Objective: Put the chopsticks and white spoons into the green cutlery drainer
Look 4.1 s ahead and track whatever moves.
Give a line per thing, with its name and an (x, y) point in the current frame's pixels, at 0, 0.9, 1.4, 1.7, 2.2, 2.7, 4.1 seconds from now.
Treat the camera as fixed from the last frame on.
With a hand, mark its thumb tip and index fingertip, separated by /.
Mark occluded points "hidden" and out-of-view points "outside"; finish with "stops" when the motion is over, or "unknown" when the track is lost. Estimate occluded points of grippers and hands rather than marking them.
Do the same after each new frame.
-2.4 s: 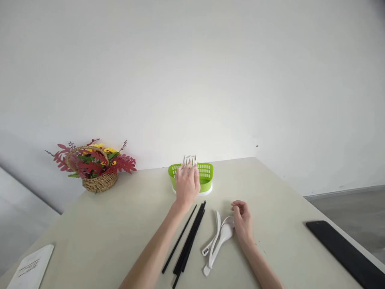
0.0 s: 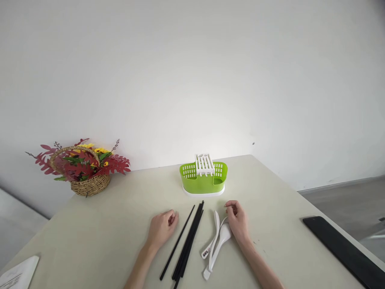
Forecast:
pair of black chopsticks: (179, 242) (179, 242) (181, 241) (178, 241) (176, 230) (176, 227) (169, 224)
left hand: (178, 214)/(171, 225) (187, 225)/(177, 228) (190, 236)/(178, 229) (184, 233)/(180, 227) (177, 229)/(178, 226) (180, 225)/(177, 225) (175, 217)/(174, 223)
right hand: (228, 209)/(226, 207) (232, 205)/(228, 205) (232, 205)/(228, 205) (231, 206)/(227, 204) (221, 193)/(214, 182) (226, 200)/(218, 192) (241, 227)/(240, 218)

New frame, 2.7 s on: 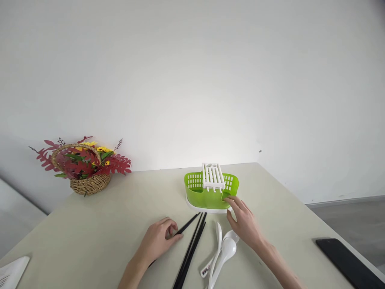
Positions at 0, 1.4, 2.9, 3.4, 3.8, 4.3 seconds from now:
green cutlery drainer: (211, 190) (207, 198) stops
pair of black chopsticks: (175, 236) (168, 233) (171, 227) (187, 230) (185, 227) (184, 224)
left hand: (180, 234)/(176, 234) (174, 225)/(173, 232) (169, 225)/(172, 239) (184, 232)/(192, 243) (187, 233)/(194, 237) (189, 236)/(195, 235)
right hand: (230, 210)/(222, 201) (247, 245)/(246, 233) unknown

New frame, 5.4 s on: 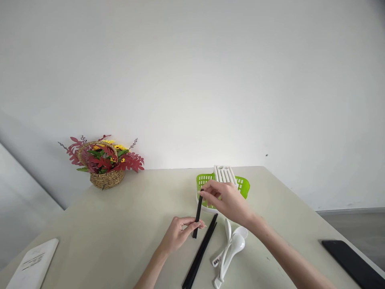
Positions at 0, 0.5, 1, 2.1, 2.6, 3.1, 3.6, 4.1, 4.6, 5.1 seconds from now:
pair of black chopsticks: (199, 213) (208, 164) (210, 173) stops
pair of black chopsticks: (202, 251) (202, 251) (202, 251) (202, 251) (201, 252) (199, 253) (195, 243) (205, 223) (196, 204) (202, 206)
left hand: (200, 221)/(206, 225) (193, 215)/(192, 208) (194, 216)/(194, 214) (195, 218)/(197, 221) (195, 218)/(198, 220) (195, 218)/(198, 220) (195, 215)/(198, 223) (198, 229)/(200, 243) (190, 215)/(192, 227) (194, 221)/(199, 232)
right hand: (201, 192)/(202, 199) (219, 142)/(222, 147) (213, 152)/(215, 156) (208, 241)/(202, 241) (209, 248)/(210, 253) (204, 248)/(206, 253) (205, 233)/(205, 240) (214, 219)/(217, 225) (205, 202)/(209, 186) (206, 188)/(207, 206)

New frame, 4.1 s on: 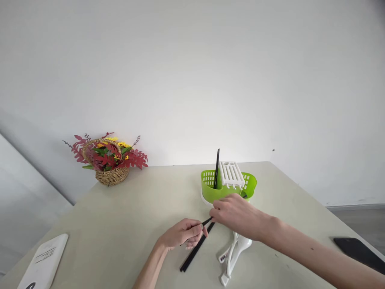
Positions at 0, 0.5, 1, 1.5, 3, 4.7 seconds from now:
pair of black chopsticks: (211, 219) (202, 201) (208, 203) (209, 205) (224, 161) (217, 169)
left hand: (204, 226)/(206, 239) (195, 211)/(197, 223) (199, 217)/(204, 228) (201, 221)/(205, 231) (194, 205)/(196, 212) (208, 236)/(207, 227)
right hand: (219, 215)/(223, 221) (211, 198)/(215, 182) (211, 184)/(212, 202) (221, 178)/(217, 192) (231, 136)/(237, 145) (244, 232)/(252, 242)

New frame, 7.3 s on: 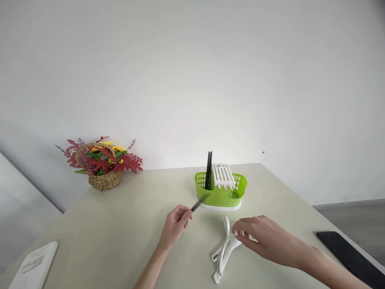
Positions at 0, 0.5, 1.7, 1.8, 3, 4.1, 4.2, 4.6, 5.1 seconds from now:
pair of black chopsticks: (192, 210) (197, 223) (209, 215) (210, 214) (218, 173) (210, 171) stops
left hand: (190, 210)/(190, 215) (197, 220)/(200, 230) (199, 227)/(204, 233) (199, 225)/(203, 232) (188, 207)/(195, 208) (192, 209)/(198, 216) (192, 209)/(198, 216) (198, 212)/(198, 221) (217, 220)/(214, 227)
right hand: (238, 233)/(238, 243) (207, 212)/(206, 213) (218, 192)/(218, 207) (219, 190)/(219, 204) (227, 153)/(233, 163) (205, 153)/(206, 153) (206, 152)/(206, 152) (215, 196)/(219, 207) (261, 235)/(259, 243)

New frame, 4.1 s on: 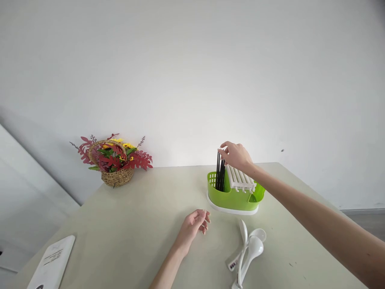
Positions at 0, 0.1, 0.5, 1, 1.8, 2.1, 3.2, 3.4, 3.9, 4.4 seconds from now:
white plastic spoon: (244, 248) (244, 248) (244, 248) (244, 248) (235, 247) (230, 234) (209, 177) (210, 176) (215, 175) (215, 175)
white spoon with label: (245, 250) (245, 250) (245, 250) (245, 250) (245, 250) (245, 250) (245, 250) (245, 250) (245, 250) (253, 237)
left hand: (205, 211)/(211, 218) (206, 211)/(211, 218) (211, 215)/(211, 223) (232, 224)/(229, 231) (235, 220)/(235, 216) (232, 193)/(225, 192) (212, 172)/(210, 173) (210, 172)/(207, 168) (266, 260)/(251, 248) (258, 263)/(251, 274)
right hand: (219, 150)/(219, 150) (221, 150)/(220, 149) (236, 201)/(239, 214) (285, 244)/(280, 251) (282, 253)/(280, 261) stops

